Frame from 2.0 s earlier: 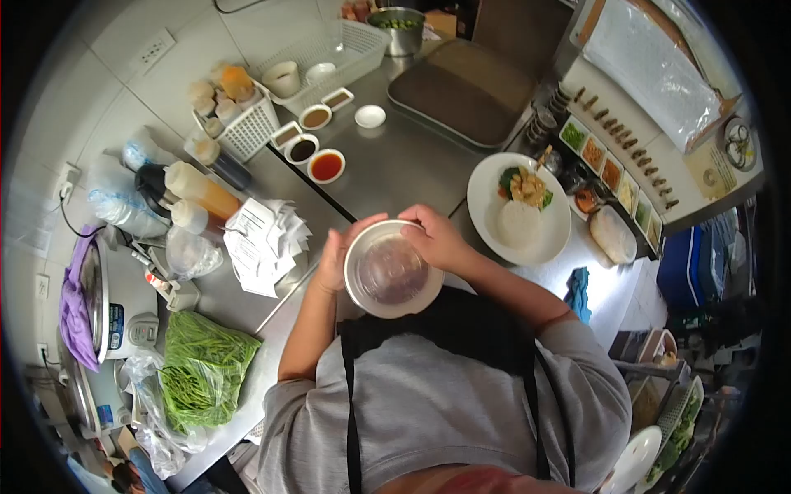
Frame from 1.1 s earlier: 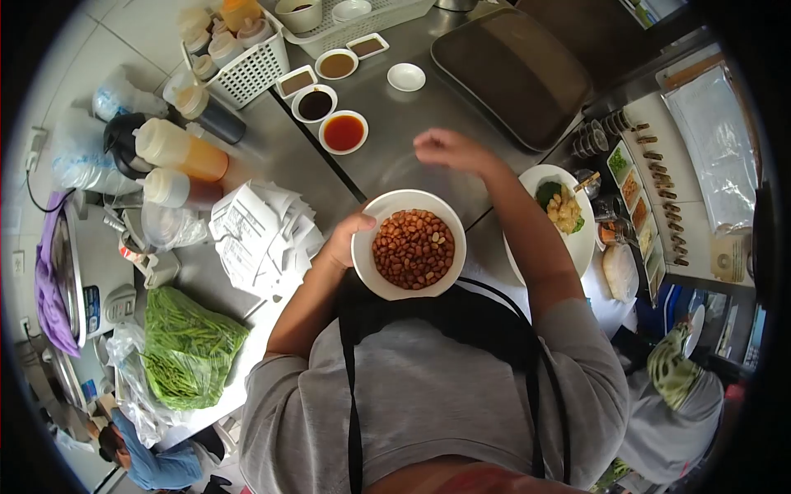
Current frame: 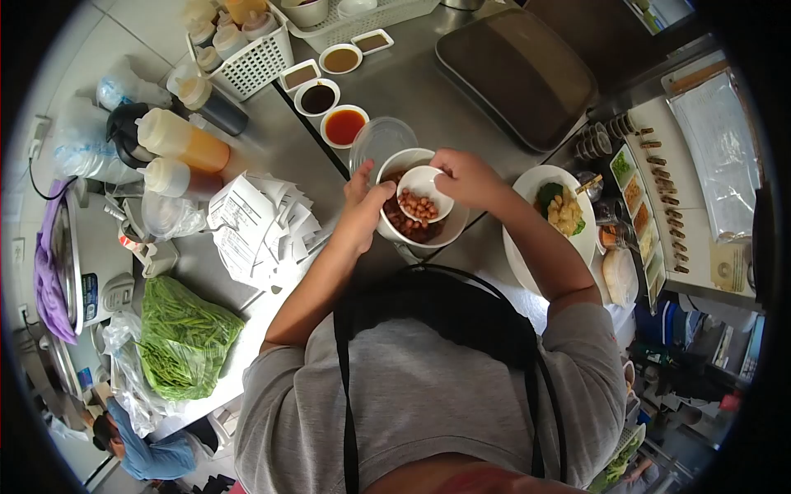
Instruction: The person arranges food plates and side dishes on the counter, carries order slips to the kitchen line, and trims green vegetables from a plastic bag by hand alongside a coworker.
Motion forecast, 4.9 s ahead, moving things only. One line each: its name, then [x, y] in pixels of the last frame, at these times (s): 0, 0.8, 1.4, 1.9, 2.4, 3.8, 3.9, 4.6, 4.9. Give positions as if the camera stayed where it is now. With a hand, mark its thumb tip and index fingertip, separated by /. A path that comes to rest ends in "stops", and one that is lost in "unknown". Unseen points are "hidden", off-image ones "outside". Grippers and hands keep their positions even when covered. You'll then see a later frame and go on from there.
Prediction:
white tub of peanuts: [420, 201] [419, 208] [412, 192] [414, 221] [429, 302] [208, 291] [207, 288] [264, 308] [252, 319]
clear round plastic lid: [382, 144] [382, 144] [382, 144] [382, 144] [382, 144] [382, 144] [382, 144] [196, 257] [252, 280]
small round white dish: [424, 195] [398, 89] [378, 77] stops
bunch of order slips in a cup: [262, 230] [262, 230] [262, 230] [262, 230] [262, 230] [244, 240] [245, 222] [250, 205] [250, 205]
left hand: [385, 185]/[370, 165] [381, 205]/[376, 176] [376, 187]/[380, 165] [371, 217]/[375, 186] [369, 303]/[383, 243] [190, 320]/[194, 292] [189, 319]/[191, 289] [178, 321]/[166, 305] [198, 342]/[190, 327]
right hand: [439, 178]/[434, 173] [411, 86]/[411, 89] [415, 212]/[406, 192] [417, 203]/[401, 210] unknown

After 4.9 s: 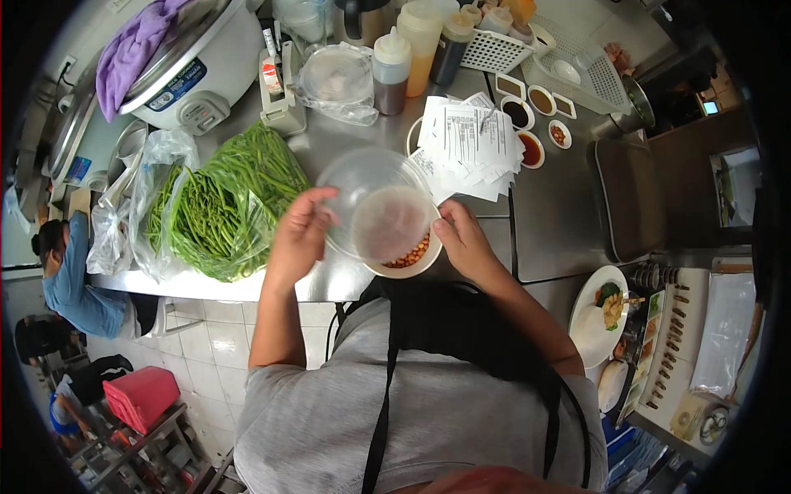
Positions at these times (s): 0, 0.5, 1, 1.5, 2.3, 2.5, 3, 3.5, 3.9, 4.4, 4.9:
white tub of peanuts: [397, 235] [398, 234] [401, 227] [396, 246] outside outside outside outside stops
clear round plastic lid: [371, 204] [397, 228] [399, 221] [388, 242] hidden hidden hidden outside stops
left hand: [324, 217]/[334, 195] [359, 227]/[352, 208] [361, 213]/[364, 190] [383, 209]/[383, 203] outside outside outside outside outside [402, 90]/[405, 77] [420, 183]/[424, 153]
right hand: [437, 224]/[443, 201] [443, 229]/[442, 202] [441, 222]/[440, 196] [445, 235]/[440, 210] [495, 228]/[494, 226] stops

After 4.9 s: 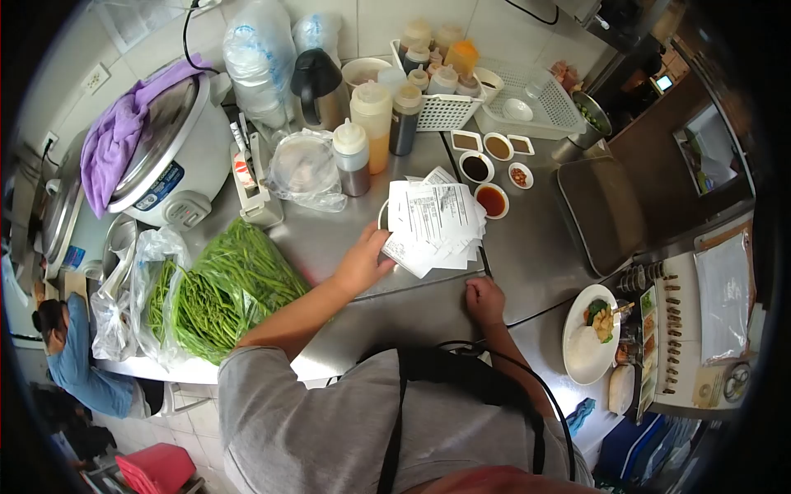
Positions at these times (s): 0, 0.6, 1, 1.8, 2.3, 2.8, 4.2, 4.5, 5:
bunch of order slips in a cup: [434, 222] [472, 87] outside hidden hidden [391, 52] stops
white plate of rice, chicken and broccoli: [592, 333] [592, 333] [592, 333] [592, 333] [592, 333] [592, 333] [576, 317] stops
blue cloth: [580, 415] [580, 415] [580, 415] [580, 415] [580, 415] [569, 422] [546, 463] outside [508, 486]
left hand: [394, 261]/[393, 234] [413, 124]/[407, 96] [367, 27]/[353, 15] [394, 41]/[376, 37] [535, 315]/[531, 302] [559, 345]/[554, 329] [583, 273]/[574, 269] [581, 268]/[572, 263] [580, 270]/[573, 261]
right hand: [472, 285]/[471, 283] [473, 286]/[471, 284] [473, 285]/[472, 283] [488, 312]/[483, 317] [526, 466]/[518, 465] [574, 436]/[579, 432] [567, 466]/[566, 467] outside [535, 492]/[532, 492]

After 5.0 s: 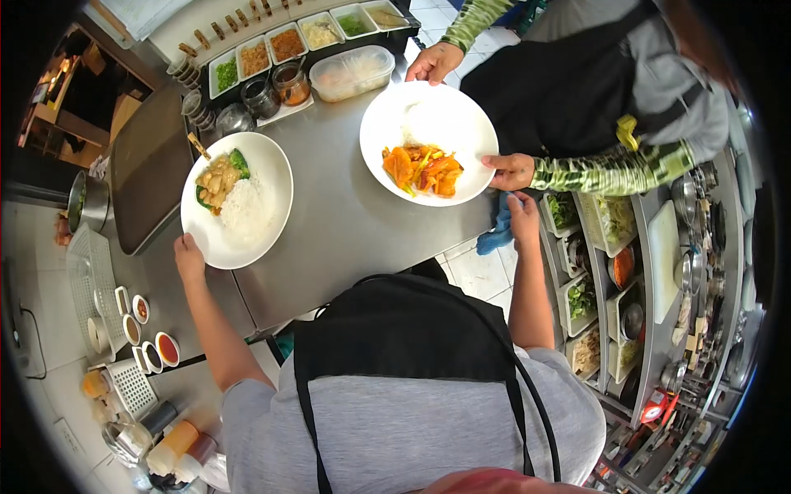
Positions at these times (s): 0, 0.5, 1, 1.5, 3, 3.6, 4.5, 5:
white plate of rice, chicken and broccoli: [237, 200] [236, 200] [214, 237] [170, 271] stops
white plate of rice and orange stir-fry: [429, 143] [427, 144] [377, 162] [265, 204] [274, 199] [274, 197] [274, 188] [254, 220]
blue cloth: [497, 231] [486, 216] [447, 227] [356, 251] [323, 188] [311, 223] [374, 165] [388, 138]
left hand: [184, 235]/[182, 236] [224, 251]/[237, 248] [208, 288]/[217, 278] [171, 317]/[181, 307] [209, 164]/[211, 165] [208, 165]/[210, 166] [202, 209]/[204, 209] [246, 278]/[262, 290]
right hand: [511, 198]/[513, 195] [484, 168]/[474, 172] [435, 190]/[427, 185] [319, 214]/[312, 208] [300, 212]/[296, 218] [299, 227]/[295, 230] [386, 198]/[403, 190] [405, 102]/[409, 108]

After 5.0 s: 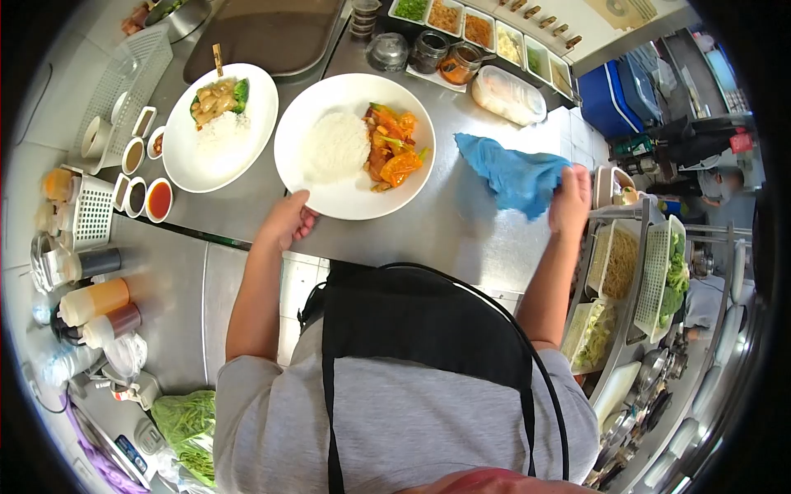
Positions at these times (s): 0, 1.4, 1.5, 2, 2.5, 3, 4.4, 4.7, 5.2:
blue cloth: [515, 174] [455, 176] [459, 178] [455, 178] [474, 160] [469, 172] [469, 241] [472, 215] [443, 192]
left hand: [307, 191]/[314, 213] [336, 211]/[350, 225] [336, 211]/[350, 225] [341, 208]/[356, 224] [341, 208]/[356, 221] [354, 214]/[369, 243] [321, 209]/[335, 220] [322, 210]/[335, 220] [306, 198]/[316, 217]
right hand: [560, 165]/[559, 171] [453, 127]/[443, 123] [446, 128]/[435, 124] [447, 132]/[436, 128] [433, 160]/[426, 154] [466, 172]/[474, 150] [447, 231]/[443, 222] [460, 199]/[462, 188] [432, 162]/[440, 149]

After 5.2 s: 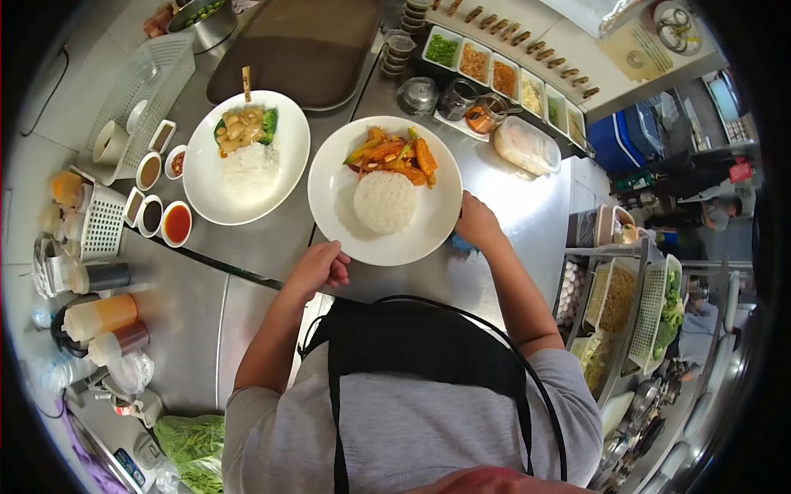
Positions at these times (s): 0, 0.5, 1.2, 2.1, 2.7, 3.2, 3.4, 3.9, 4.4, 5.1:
blue cloth: [463, 241] [501, 207] stops
small metal spoon: hidden hidden [516, 92] [440, 126] [522, 78] hidden hidden hidden hidden hidden
left hand: [336, 242]/[344, 261] [305, 221]/[308, 219] [308, 224]/[311, 221] [313, 224]/[313, 221] [313, 222]/[314, 219] [314, 223]/[313, 222] [315, 222]/[313, 223] [97, 101]/[97, 88] unknown
right hand: [455, 212]/[462, 199] [517, 81]/[520, 91] [524, 84]/[524, 84] [463, 143]/[460, 138] [533, 94]/[532, 93] [526, 94]/[529, 90] [503, 145]/[502, 143] [477, 194]/[485, 184] [476, 196]/[482, 189] [475, 196]/[481, 190]

